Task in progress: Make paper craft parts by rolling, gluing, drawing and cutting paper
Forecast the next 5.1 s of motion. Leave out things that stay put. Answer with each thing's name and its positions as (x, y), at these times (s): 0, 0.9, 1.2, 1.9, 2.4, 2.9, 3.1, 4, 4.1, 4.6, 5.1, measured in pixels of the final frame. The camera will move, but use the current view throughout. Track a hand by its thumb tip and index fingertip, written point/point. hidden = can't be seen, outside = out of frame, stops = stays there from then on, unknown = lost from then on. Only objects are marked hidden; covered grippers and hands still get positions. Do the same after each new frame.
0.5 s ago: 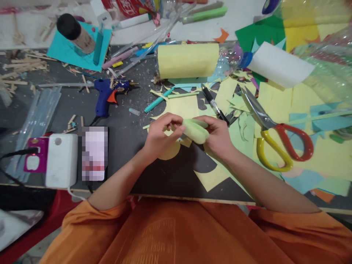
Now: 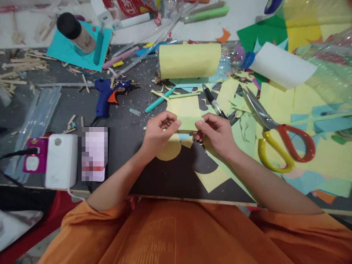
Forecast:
left hand: (181, 121)/(174, 126) (179, 124)/(173, 126) (179, 125)/(173, 122) (181, 126)/(175, 113) (181, 124)/(175, 126) (180, 125)/(174, 125) (178, 125)/(174, 126) (179, 126)/(173, 127) (178, 126)/(173, 127) (178, 126)/(173, 131) (173, 121)/(167, 129)
right hand: (195, 121)/(198, 129) (190, 124)/(196, 130) (189, 126)/(194, 128) (193, 122)/(198, 126) (193, 123)/(197, 127) (192, 123)/(196, 127) (193, 122)/(197, 126) (196, 119)/(198, 124) (196, 119)/(198, 124) (196, 119)/(197, 124) (220, 110)/(210, 124)

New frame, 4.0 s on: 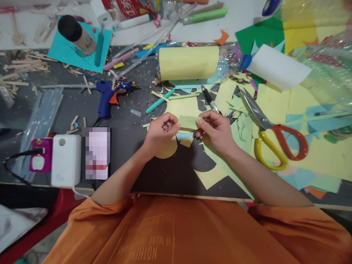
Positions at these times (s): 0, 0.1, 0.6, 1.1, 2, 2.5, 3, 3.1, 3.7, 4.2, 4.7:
small light green paper cutout: (188, 122) (188, 122) (188, 123) (185, 124) (185, 132) stops
wide yellow paper strip: (225, 95) (225, 95) (225, 95) (225, 95) (225, 95) (261, 67) (190, 112) (182, 118) (150, 108) (143, 104) (140, 104)
plastic bottle wrapped in yellow paper: (197, 63) (197, 63) (197, 63) (197, 63) (197, 63) (197, 63) (197, 63) (197, 63) (200, 57) (232, 159) (229, 164)
left hand: (179, 127)/(174, 128) (178, 127)/(173, 128) (178, 127)/(173, 131) (173, 122)/(168, 129) (172, 120)/(174, 116) (177, 122)/(180, 120) (185, 127)/(200, 126) (178, 118)/(192, 116) (152, 102)/(158, 112) (145, 101)/(152, 116) (145, 100)/(155, 116)
right hand: (195, 120)/(197, 125) (195, 121)/(197, 125) (195, 121)/(196, 125) (218, 112)/(209, 125) (230, 92)/(226, 82) (300, 54)/(295, 58) (205, 107)/(211, 109) (195, 114)/(201, 115) (216, 73)/(219, 42) (233, 136)/(227, 118) (219, 150)/(217, 120)

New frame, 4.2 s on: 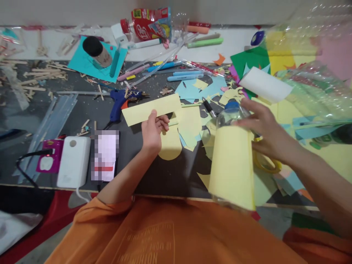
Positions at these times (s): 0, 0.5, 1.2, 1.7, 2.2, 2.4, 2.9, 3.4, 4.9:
wide yellow paper strip: (152, 110) (150, 110) (167, 114) (179, 112) (176, 119) (178, 120) (181, 129) stops
plastic bottle wrapped in yellow paper: (232, 160) (230, 164) (206, 157) (217, 147) (229, 141) (232, 138) (231, 137) (232, 137) (230, 132)
left hand: (154, 108)/(159, 121) (155, 107)/(162, 121) (173, 114)/(171, 113) (181, 136)/(184, 108) (175, 118)/(178, 117) (177, 124)/(179, 115) (185, 137)/(186, 123) (184, 139)/(185, 125) (184, 135)/(185, 123)
right hand: (232, 141)/(226, 124) (220, 153)/(218, 126) (197, 155)/(190, 124) (210, 145)/(203, 125) (220, 144)/(203, 123) (224, 143)/(203, 120) (227, 145)/(205, 124) (227, 144)/(209, 123) (222, 136)/(208, 120)

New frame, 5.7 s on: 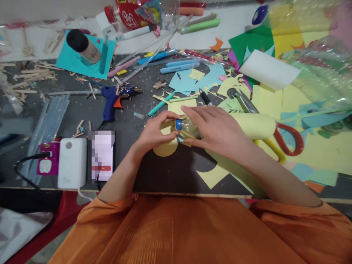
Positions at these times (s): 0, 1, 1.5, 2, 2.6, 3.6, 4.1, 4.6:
wide yellow paper strip: (175, 125) (175, 124) (174, 124) (174, 122) (174, 120) (173, 122) (171, 127) (177, 117)
left hand: (180, 132)/(180, 120) (182, 131)/(177, 120) (179, 130)/(176, 121) (180, 129)/(171, 122) (176, 119)/(172, 123) (176, 119)/(171, 113) (173, 121)/(169, 123) (179, 125)/(177, 117)
right hand: (182, 139)/(180, 111) (191, 133)/(192, 115) (187, 137)/(190, 108) (190, 134)/(192, 116) (190, 132)/(194, 114) (194, 133)/(193, 115) (193, 132)/(190, 119) (192, 128)/(197, 108)

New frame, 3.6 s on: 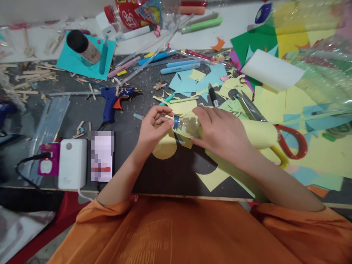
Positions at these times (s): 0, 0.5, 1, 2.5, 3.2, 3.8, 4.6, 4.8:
wide yellow paper strip: (173, 124) (171, 129) (177, 119) (177, 122) (177, 122) (176, 123) (175, 114) (166, 121)
plastic bottle wrapped in yellow paper: (230, 131) (229, 132) (233, 127) (238, 129) (238, 128) (236, 128) (230, 128) (236, 125)
left hand: (175, 121)/(171, 115) (173, 122)/(169, 125) (179, 128)/(177, 119) (178, 121)/(177, 117) (179, 122)/(177, 115) (180, 124)/(175, 118) (182, 125)/(175, 119) (173, 116)/(172, 117)
right hand: (194, 134)/(193, 116) (193, 134)/(190, 120) (192, 130)/(197, 109) (195, 129)/(197, 114) (196, 129)/(197, 112) (198, 130)/(195, 114) (191, 133)/(190, 106) (198, 129)/(198, 101)

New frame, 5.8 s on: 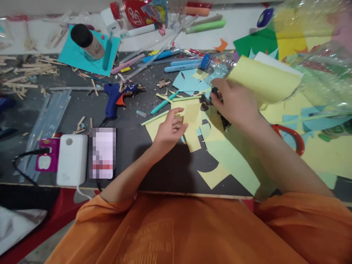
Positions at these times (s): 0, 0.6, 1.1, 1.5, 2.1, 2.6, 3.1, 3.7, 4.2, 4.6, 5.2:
black pen: (219, 106) (261, 65) (237, 115) (224, 120) (225, 121) (224, 121) (227, 120) (236, 116) (236, 117) (222, 123) (224, 121)
left hand: (187, 125)/(183, 111) (189, 142)/(195, 133) (186, 143)/(198, 135) (190, 150)/(199, 138) stops
right hand: (212, 95)/(209, 88) (224, 101)/(218, 99) (210, 106)/(204, 117) (199, 117)/(203, 127) (199, 118)/(203, 126) (200, 118)/(204, 126) (203, 117)/(210, 126) (208, 117)/(214, 126) (204, 116)/(209, 127) (195, 119)/(202, 128) (196, 122)/(202, 130)

